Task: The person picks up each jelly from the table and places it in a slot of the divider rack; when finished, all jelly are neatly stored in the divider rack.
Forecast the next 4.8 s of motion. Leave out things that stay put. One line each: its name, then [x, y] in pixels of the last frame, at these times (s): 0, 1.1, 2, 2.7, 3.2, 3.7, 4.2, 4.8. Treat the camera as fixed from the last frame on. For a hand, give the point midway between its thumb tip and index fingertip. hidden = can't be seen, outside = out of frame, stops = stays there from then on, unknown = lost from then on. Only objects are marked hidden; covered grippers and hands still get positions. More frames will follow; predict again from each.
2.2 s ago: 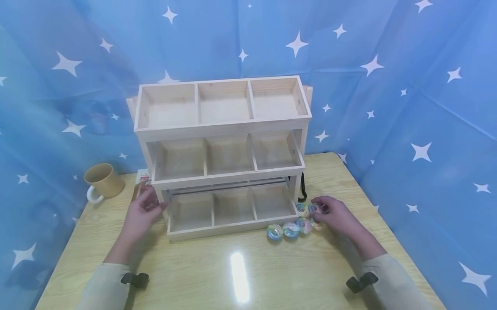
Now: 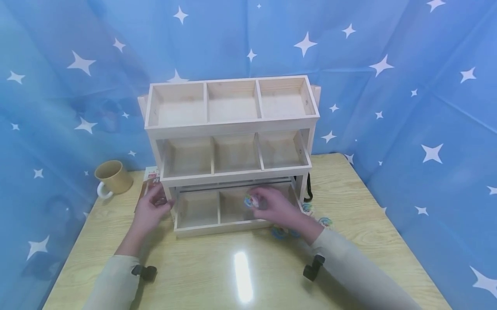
pink jelly cup: [252, 202] [203, 207] [189, 212] stops
right hand: [256, 204] [207, 208] [193, 215] [192, 211] [222, 213] [281, 219] [320, 222] [329, 224]

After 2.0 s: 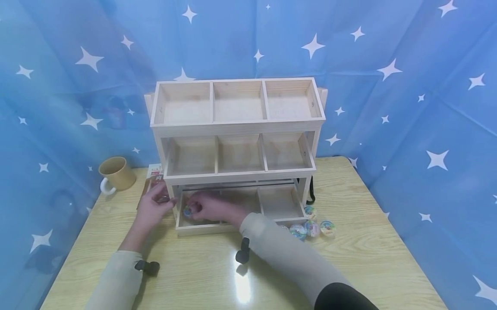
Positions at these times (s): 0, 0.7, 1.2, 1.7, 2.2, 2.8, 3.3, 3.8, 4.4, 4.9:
yellow jelly cup: [328, 228] [328, 228] [328, 228] [328, 228] [328, 228] [328, 227] [332, 223] [332, 218] [306, 212] [276, 208]
right hand: [195, 214] [195, 210] [224, 213] [283, 220] [323, 225] [331, 227] [336, 226] [337, 220] [310, 215] [279, 211]

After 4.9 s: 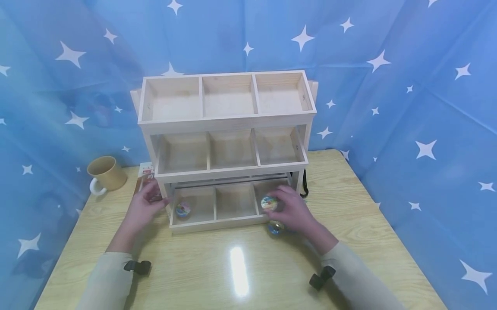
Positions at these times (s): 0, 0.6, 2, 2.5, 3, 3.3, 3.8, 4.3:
yellow jelly cup: [269, 203] [239, 203] [201, 204] stops
right hand: [272, 206] [241, 203] [202, 206] [201, 207] [203, 209] [203, 210] [208, 207] [241, 208]

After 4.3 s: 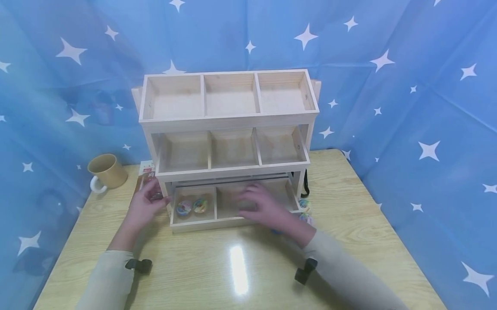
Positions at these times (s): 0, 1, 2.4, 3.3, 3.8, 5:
pink jelly cup: [307, 220] [307, 220] [308, 220] [299, 207] [278, 203] [239, 202]
right hand: [242, 207] [308, 219] [313, 223] [304, 210] [283, 206] [244, 202]

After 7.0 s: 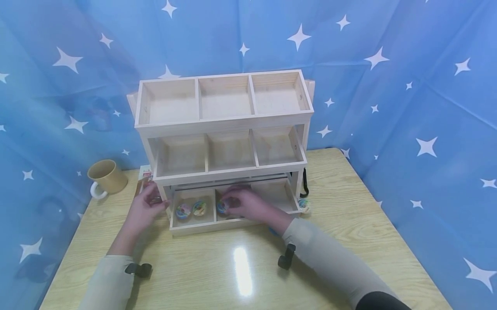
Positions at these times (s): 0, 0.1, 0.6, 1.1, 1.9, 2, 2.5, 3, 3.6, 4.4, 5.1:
yellow jelly cup: [304, 206] [304, 206] [304, 206] [304, 206] [304, 206] [304, 206] [304, 204] [304, 205] [312, 201] [284, 202] [257, 199]
right hand: [229, 207] [230, 206] [243, 205] [264, 202] [309, 205] [310, 205] [309, 206] [309, 207] [316, 203] [288, 203] [262, 201]

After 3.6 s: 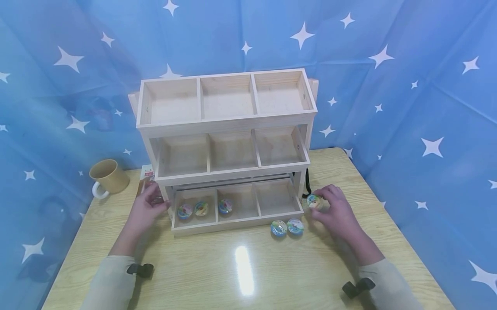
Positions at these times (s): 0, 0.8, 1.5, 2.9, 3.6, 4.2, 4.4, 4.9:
yellow jelly cup: [315, 201] [286, 202] [260, 199] [242, 204] stops
right hand: [319, 203] [291, 204] [264, 201] [246, 206] [246, 205] [265, 206] [273, 208] [290, 217]

